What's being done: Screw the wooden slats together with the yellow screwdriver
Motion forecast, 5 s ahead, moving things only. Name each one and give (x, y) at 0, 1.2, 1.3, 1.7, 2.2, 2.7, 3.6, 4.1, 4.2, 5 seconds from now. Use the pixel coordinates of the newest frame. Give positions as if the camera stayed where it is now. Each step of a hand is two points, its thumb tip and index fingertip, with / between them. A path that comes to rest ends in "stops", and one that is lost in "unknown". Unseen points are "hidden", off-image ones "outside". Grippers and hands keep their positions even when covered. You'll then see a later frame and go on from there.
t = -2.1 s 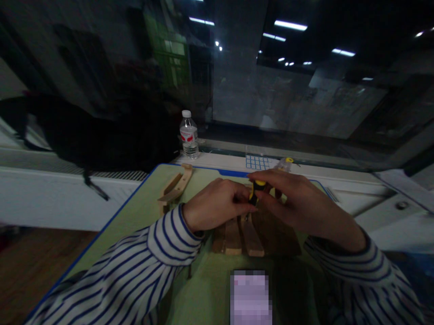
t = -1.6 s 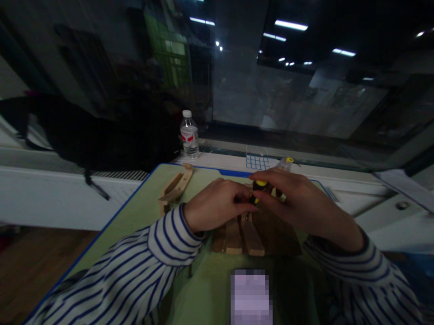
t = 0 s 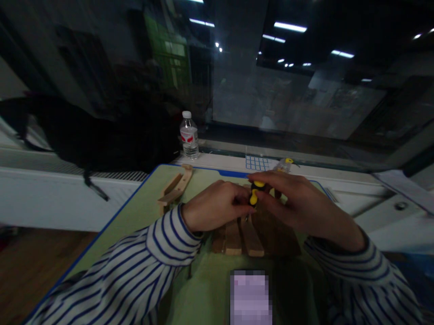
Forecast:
left hand: (255, 211)/(253, 210) (252, 210)/(254, 211) (252, 209)/(255, 210) (256, 212)/(255, 208) (258, 211)/(250, 208) (254, 211)/(253, 210) (252, 212)/(253, 210) (253, 210)/(252, 210) (253, 210)/(253, 210) (239, 212)/(239, 210)
right hand: (262, 197)/(247, 180) (251, 197)/(256, 186) (250, 196)/(256, 187) (251, 196)/(255, 185) (262, 195)/(247, 178) (258, 197)/(251, 182) (249, 197)/(258, 191) (254, 201)/(248, 181) (258, 200)/(248, 181) (257, 195)/(247, 180)

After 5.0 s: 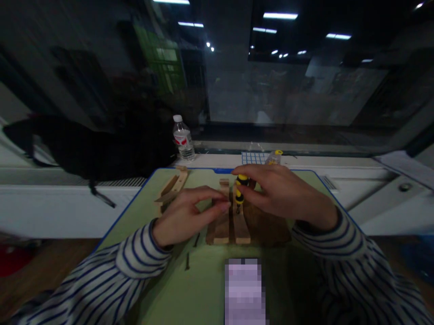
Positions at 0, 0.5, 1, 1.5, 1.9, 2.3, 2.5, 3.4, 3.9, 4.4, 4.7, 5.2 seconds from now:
left hand: (226, 206)/(228, 203) (240, 256)/(243, 233) (238, 248)/(242, 238) (238, 248)/(241, 238) (229, 238)/(235, 218) (247, 202)/(242, 191) (245, 199)/(242, 193) (246, 201)/(242, 198) stops

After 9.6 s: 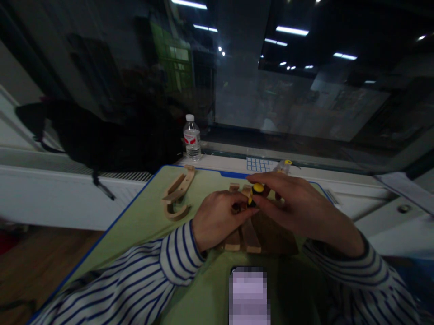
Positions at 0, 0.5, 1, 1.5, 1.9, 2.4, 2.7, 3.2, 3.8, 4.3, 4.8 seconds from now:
right hand: (258, 200)/(247, 181) (257, 198)/(247, 186) (254, 198)/(250, 188) (252, 199)/(249, 187) (260, 200)/(246, 184) (257, 198)/(247, 188) (256, 199)/(247, 189) (254, 200)/(247, 190) (253, 204)/(246, 175) (256, 201)/(244, 190) (253, 201)/(245, 191)

